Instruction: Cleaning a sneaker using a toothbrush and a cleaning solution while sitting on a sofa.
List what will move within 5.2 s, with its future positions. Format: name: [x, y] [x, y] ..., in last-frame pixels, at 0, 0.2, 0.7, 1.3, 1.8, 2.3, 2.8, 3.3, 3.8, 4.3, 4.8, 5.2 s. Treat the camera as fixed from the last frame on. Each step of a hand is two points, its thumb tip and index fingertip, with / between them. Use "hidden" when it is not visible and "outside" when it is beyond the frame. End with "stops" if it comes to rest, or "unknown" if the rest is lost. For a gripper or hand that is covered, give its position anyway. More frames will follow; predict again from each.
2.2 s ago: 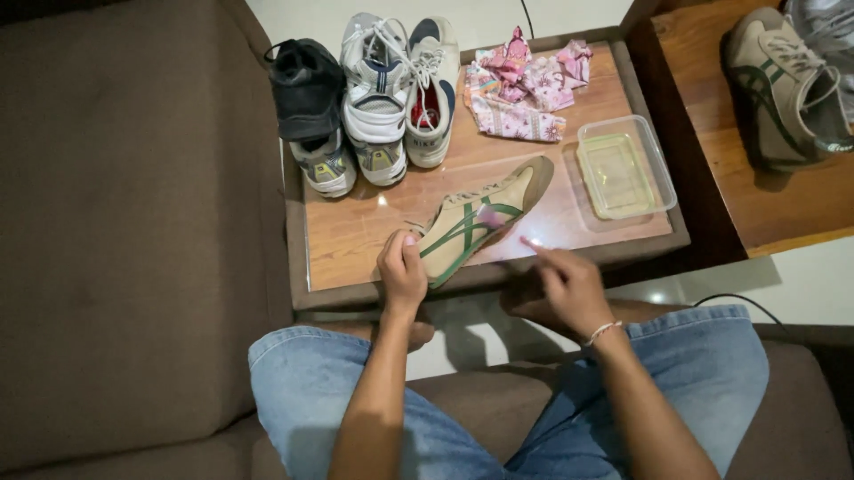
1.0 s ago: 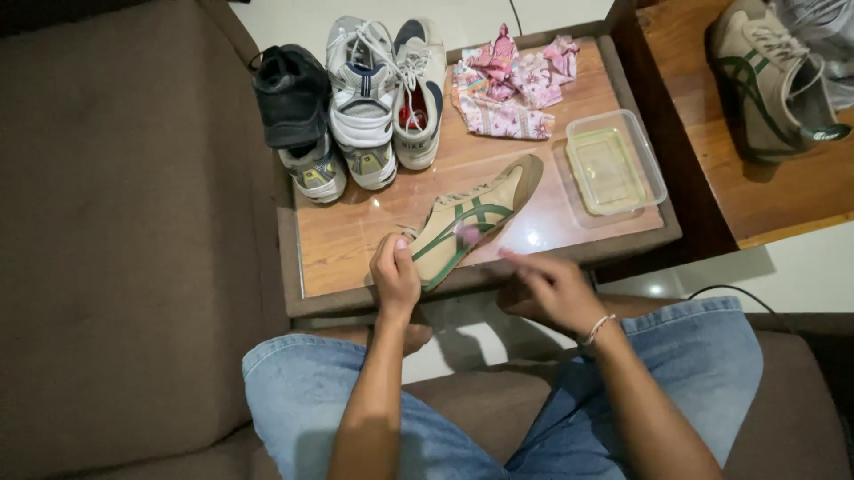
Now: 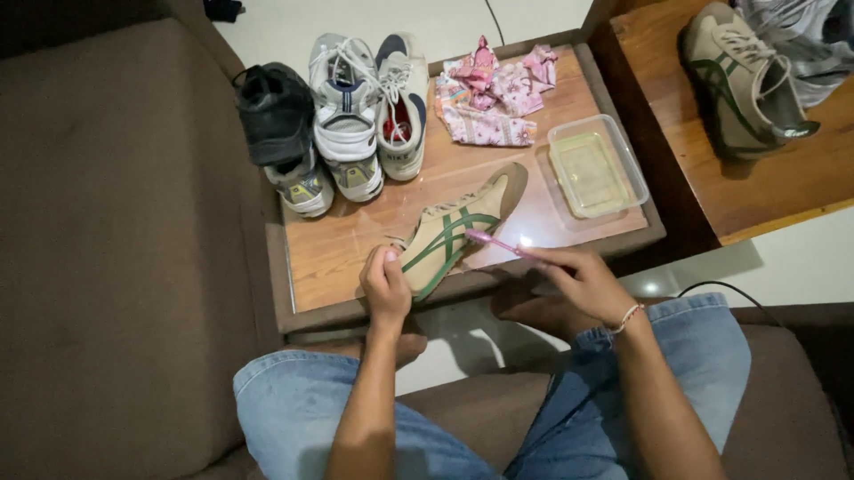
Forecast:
pink toothbrush: [502, 245] [619, 182] [633, 187] [635, 185] [617, 172] [509, 237] [453, 268] [458, 264] [493, 233] [503, 226] [525, 209] [519, 221]
right hand: [554, 260]/[535, 241] [625, 223]/[619, 195] [634, 223]/[628, 198] [639, 217]/[636, 195] [619, 218]/[614, 191] [536, 265]/[519, 243] [497, 287]/[475, 265] [495, 283]/[470, 263] [517, 271]/[500, 251] [527, 259]/[511, 238] [553, 242]/[536, 220] [552, 245]/[534, 225]

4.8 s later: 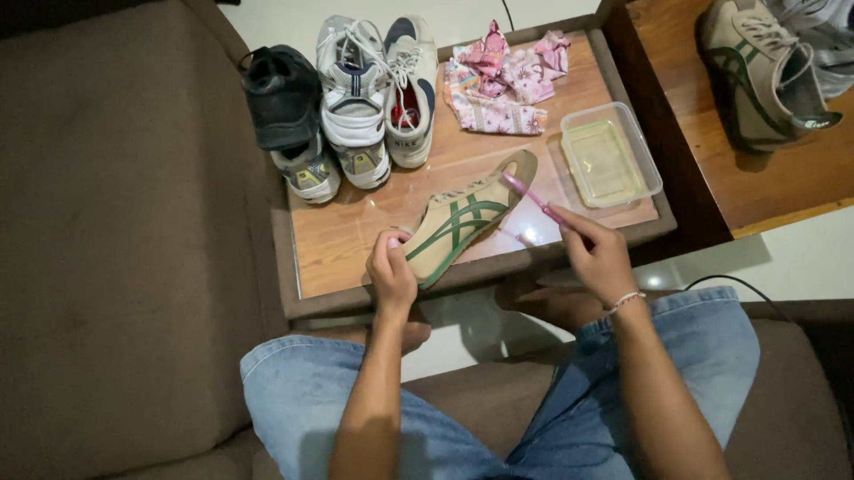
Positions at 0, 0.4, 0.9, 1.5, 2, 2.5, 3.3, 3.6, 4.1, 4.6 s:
pink toothbrush: [534, 199] [527, 212] [486, 244] [487, 244] [496, 239] [521, 223] [513, 228] [458, 266] [461, 266] [479, 252]
right hand: [561, 233]/[545, 210] [561, 236]/[543, 216] [519, 262]/[500, 241] [521, 261]/[502, 241] [543, 250]/[524, 232] [547, 249]/[530, 227] [540, 258]/[524, 238] [504, 277]/[482, 257] [507, 276]/[484, 258] [509, 268]/[493, 251]

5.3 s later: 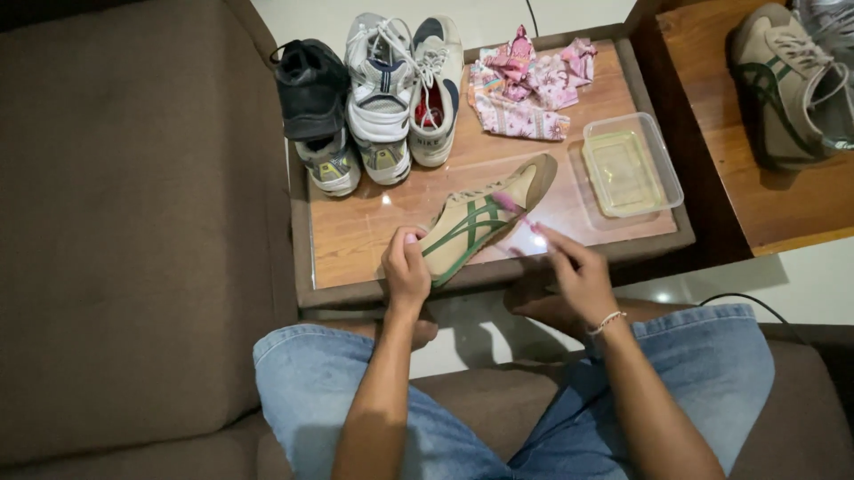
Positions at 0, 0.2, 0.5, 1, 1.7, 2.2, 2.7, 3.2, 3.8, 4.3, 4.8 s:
pink toothbrush: [526, 220] [503, 246] [509, 231] [508, 236] [528, 232] [480, 260] [494, 252] [554, 211] [553, 205] [495, 233] [507, 232]
right hand: [542, 254]/[529, 239] [529, 270]/[517, 253] [528, 261]/[516, 239] [531, 261]/[519, 243] [561, 251]/[548, 233] [513, 276]/[499, 261] [525, 272]/[509, 255] [577, 241]/[565, 217] [577, 242]/[562, 219] [518, 269]/[503, 252] [523, 262]/[513, 249]

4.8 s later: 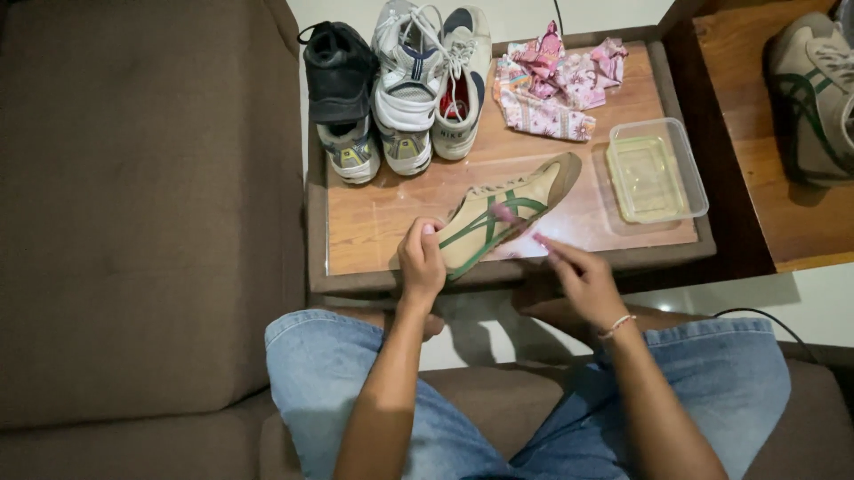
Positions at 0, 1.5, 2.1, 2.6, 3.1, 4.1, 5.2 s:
pink toothbrush: [527, 231] [556, 233] [537, 231] [497, 252] [513, 245] [520, 231] [531, 250]
left hand: [425, 225]/[442, 229] [427, 225]/[442, 232] [427, 224]/[443, 229] [426, 223]/[442, 229] [423, 225]/[433, 242] [422, 222]/[429, 246] [431, 231]/[443, 243]
right hand: [542, 262]/[532, 248] [581, 255]/[570, 236] [565, 259]/[555, 241] [530, 265]/[518, 253] [537, 264]/[527, 259] [538, 256]/[528, 250] [568, 255]/[561, 254]

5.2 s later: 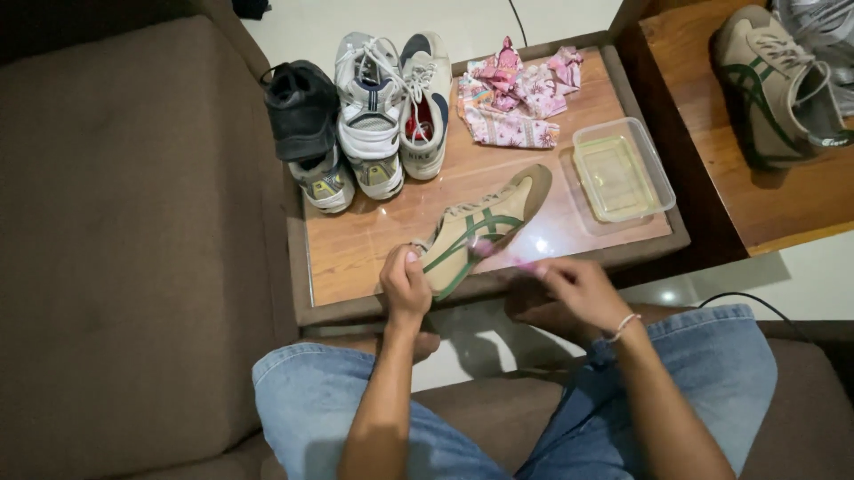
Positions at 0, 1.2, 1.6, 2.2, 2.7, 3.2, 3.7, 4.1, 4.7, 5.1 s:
pink toothbrush: [508, 259] [553, 209] [518, 248] [493, 244] [482, 243] [488, 238] [486, 243] [494, 247] [506, 231] [528, 230]
right hand: [545, 260]/[538, 259] [577, 240]/[569, 232] [556, 254]/[548, 250] [513, 268]/[505, 261] [505, 268]/[497, 265] [511, 266]/[503, 265] [510, 270]/[504, 268] [522, 268]/[514, 262] [526, 260]/[519, 257] [554, 244]/[546, 241]

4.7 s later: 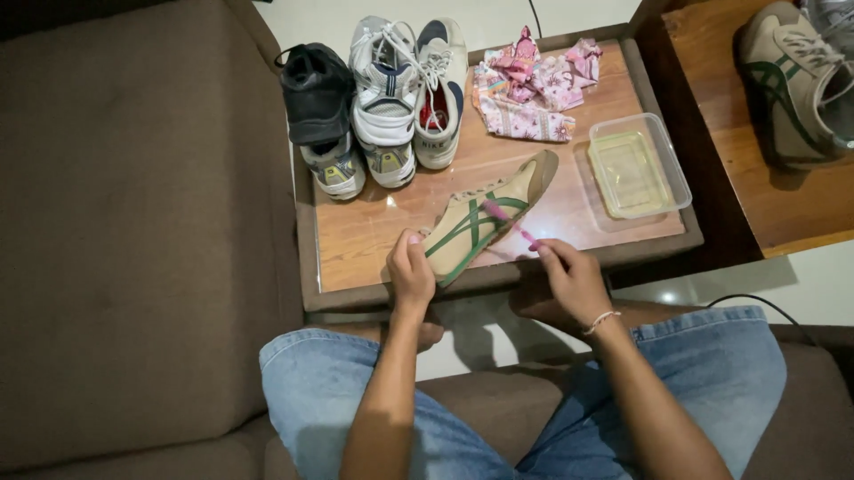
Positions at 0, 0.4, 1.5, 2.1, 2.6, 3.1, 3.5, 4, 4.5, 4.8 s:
pink toothbrush: [515, 227] [538, 227] [667, 189] [635, 201] [641, 198] [648, 194] [669, 193] [674, 189] [550, 211] [553, 221]
right hand: [535, 257]/[528, 254] [563, 242]/[555, 239] [669, 230]/[653, 206] [668, 226]/[655, 206] [660, 223]/[655, 202] [669, 229]/[661, 205] [665, 228]/[662, 203] [672, 220]/[671, 197] [572, 250]/[559, 231] [575, 253]/[563, 232]

